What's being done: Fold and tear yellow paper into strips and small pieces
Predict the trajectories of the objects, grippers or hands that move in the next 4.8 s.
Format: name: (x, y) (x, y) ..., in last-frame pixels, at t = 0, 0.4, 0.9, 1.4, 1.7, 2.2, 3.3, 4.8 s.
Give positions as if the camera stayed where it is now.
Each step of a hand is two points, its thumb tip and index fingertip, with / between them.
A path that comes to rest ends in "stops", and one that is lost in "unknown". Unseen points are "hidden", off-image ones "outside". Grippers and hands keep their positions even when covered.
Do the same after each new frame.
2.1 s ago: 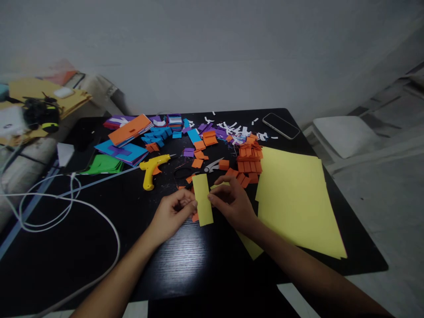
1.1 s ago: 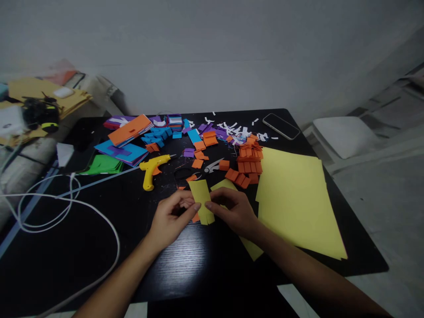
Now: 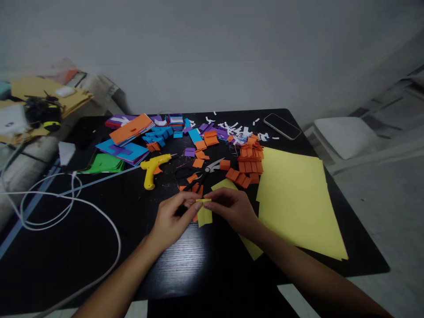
small yellow paper strip: (205, 213) (202, 208) (206, 203) (205, 203) (205, 203) (204, 203) (201, 212) (205, 213)
left hand: (199, 204)/(201, 200) (195, 200)/(197, 199) (199, 202)/(200, 194) (198, 202)/(198, 195) (198, 201)/(196, 191) (197, 199)/(197, 200) (197, 202)/(196, 205) (199, 205)/(200, 208)

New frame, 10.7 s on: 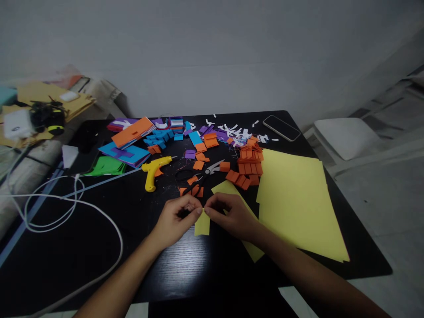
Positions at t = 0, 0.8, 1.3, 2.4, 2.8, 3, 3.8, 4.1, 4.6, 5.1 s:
small yellow paper strip: (202, 223) (212, 212) (206, 215) (211, 213) (210, 213) (207, 213) (202, 203) stops
left hand: (202, 207)/(200, 214) (192, 205)/(192, 211) (196, 206)/(203, 197) (200, 214)/(207, 200) (202, 216)/(207, 204) (199, 209)/(203, 203) (198, 205)/(201, 199) (200, 206)/(199, 204) (199, 202)/(196, 208) (200, 201)/(195, 204)
right hand: (206, 210)/(206, 212) (213, 199)/(215, 202) (206, 200)/(207, 199) (206, 198)/(207, 197) (207, 197)/(215, 197) (206, 198)/(213, 198) (203, 206)/(204, 197) (204, 206)/(205, 201) (204, 203)/(205, 205) (202, 203)/(210, 202)

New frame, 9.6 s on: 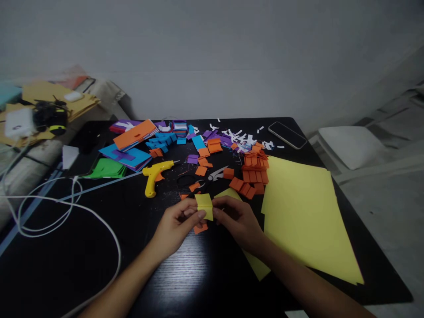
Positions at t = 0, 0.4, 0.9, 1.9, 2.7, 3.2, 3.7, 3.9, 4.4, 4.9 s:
right hand: (211, 211)/(208, 208) (212, 210)/(210, 208) (210, 214)/(210, 197) (208, 214)/(210, 210) (207, 217)/(211, 211) (207, 217)/(211, 212) (207, 215)/(211, 212) (207, 214)/(211, 212) (207, 215)/(210, 214) (206, 217)/(212, 209)

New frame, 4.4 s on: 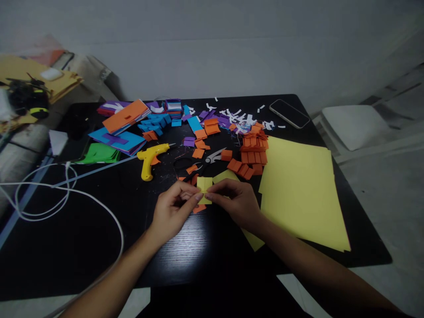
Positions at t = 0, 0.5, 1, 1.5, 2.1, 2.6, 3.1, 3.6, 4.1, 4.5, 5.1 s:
small yellow paper strip: (205, 191) (202, 190) (199, 189) (199, 187) (198, 192) (199, 193) (198, 192) (196, 197) (197, 198) stops
left hand: (201, 195)/(199, 195) (201, 195)/(199, 195) (198, 191)/(194, 193) (199, 191)/(188, 187) (204, 195)/(199, 190) (204, 191)/(198, 193) (202, 191)/(196, 188) (201, 194)/(199, 190) (199, 196)/(202, 195) (200, 195)/(199, 195) (202, 193)/(199, 190)
right hand: (205, 195)/(207, 194) (203, 196)/(209, 190) (202, 201)/(208, 189) (207, 193)/(206, 188) (211, 191)/(203, 189) (201, 203)/(198, 187) (206, 195)/(205, 183) (203, 197)/(206, 191) stops

